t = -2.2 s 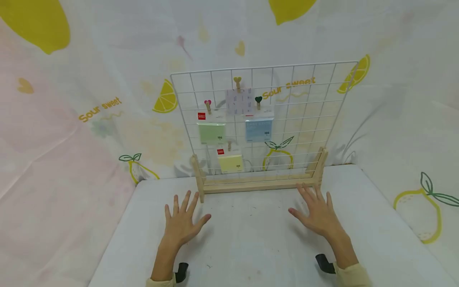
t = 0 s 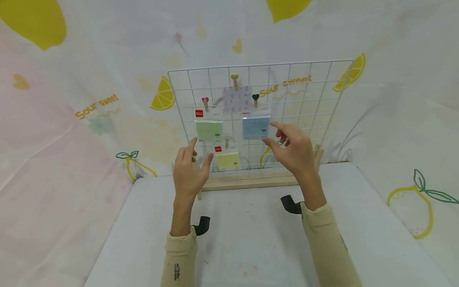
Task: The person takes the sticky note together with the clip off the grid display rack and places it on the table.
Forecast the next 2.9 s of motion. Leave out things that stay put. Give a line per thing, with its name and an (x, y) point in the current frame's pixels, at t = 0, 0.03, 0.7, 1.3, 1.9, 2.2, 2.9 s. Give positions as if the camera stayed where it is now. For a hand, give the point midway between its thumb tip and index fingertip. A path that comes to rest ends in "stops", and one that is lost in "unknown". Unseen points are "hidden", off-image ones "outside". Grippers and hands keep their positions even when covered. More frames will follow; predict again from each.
left hand: (200, 147) (200, 146) (205, 130) (212, 119) (217, 109) (218, 106) (223, 103)
right hand: (263, 133) (263, 132) (256, 110) (249, 98) (240, 86) (234, 80) (230, 77)

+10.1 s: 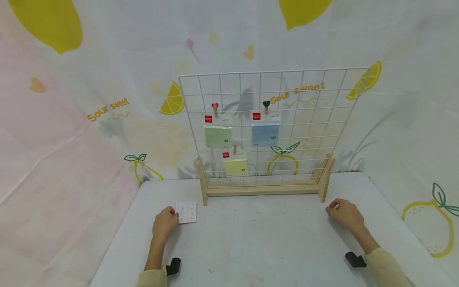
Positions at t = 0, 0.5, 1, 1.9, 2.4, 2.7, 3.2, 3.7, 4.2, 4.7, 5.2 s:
left hand: (171, 217) (172, 221) (175, 213) (192, 192) (200, 177) (203, 169) (211, 158) (220, 152) (231, 147) (241, 142) (245, 140)
right hand: (327, 210) (328, 208) (323, 194) (317, 173) (312, 163) (310, 156) (304, 141) (292, 131) (285, 121) (273, 113) (268, 106)

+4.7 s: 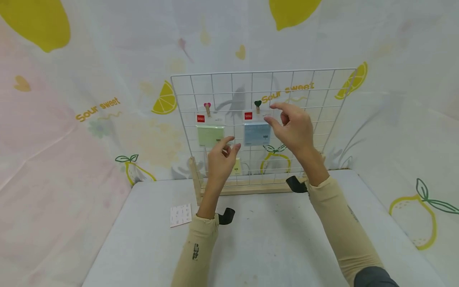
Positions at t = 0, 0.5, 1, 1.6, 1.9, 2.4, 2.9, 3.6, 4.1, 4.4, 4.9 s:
blue sticky note pack: (257, 129) (257, 129) (257, 129) (257, 130) (257, 131) (257, 131) (257, 131) (252, 136) (243, 143) (237, 149) (219, 158)
wooden clip with dark green heart: (257, 105) (257, 105) (257, 105) (257, 104) (256, 105) (258, 106) (260, 107) (264, 114) (270, 125) (272, 133) (279, 150)
left hand: (234, 142) (238, 139) (242, 138) (243, 137) (244, 138) (244, 138) (244, 139) (238, 144) (228, 149) (221, 156) (204, 163)
right hand: (265, 113) (260, 105) (256, 102) (255, 102) (255, 103) (256, 104) (258, 103) (263, 111) (268, 123) (269, 132) (277, 148)

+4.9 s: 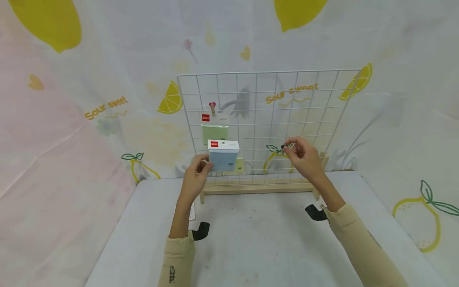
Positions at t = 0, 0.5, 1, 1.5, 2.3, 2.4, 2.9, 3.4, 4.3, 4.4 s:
blue sticky note pack: (223, 156) (209, 164) (190, 179) (182, 193) (170, 207) (170, 209) (168, 214) (167, 218) stops
wooden clip with dark green heart: (283, 149) (293, 163) (303, 173) (314, 183) (324, 192) (325, 192) (328, 200) (330, 200) hidden hidden
left hand: (208, 162) (193, 171) (175, 185) (165, 199) (156, 213) (155, 214) (152, 218) (150, 224) (157, 204) (159, 199)
right hand: (281, 148) (292, 161) (302, 172) (313, 183) (323, 192) (324, 193) (327, 200) (331, 201) (313, 180) (309, 178)

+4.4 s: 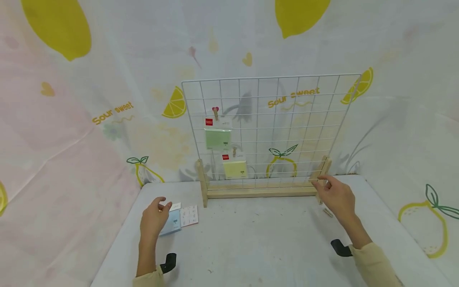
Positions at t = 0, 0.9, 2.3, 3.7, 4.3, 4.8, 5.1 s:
left hand: (163, 202) (184, 172) (204, 145) stops
right hand: (312, 181) (284, 162) (220, 121) (209, 110) (210, 110) (212, 108) (213, 108)

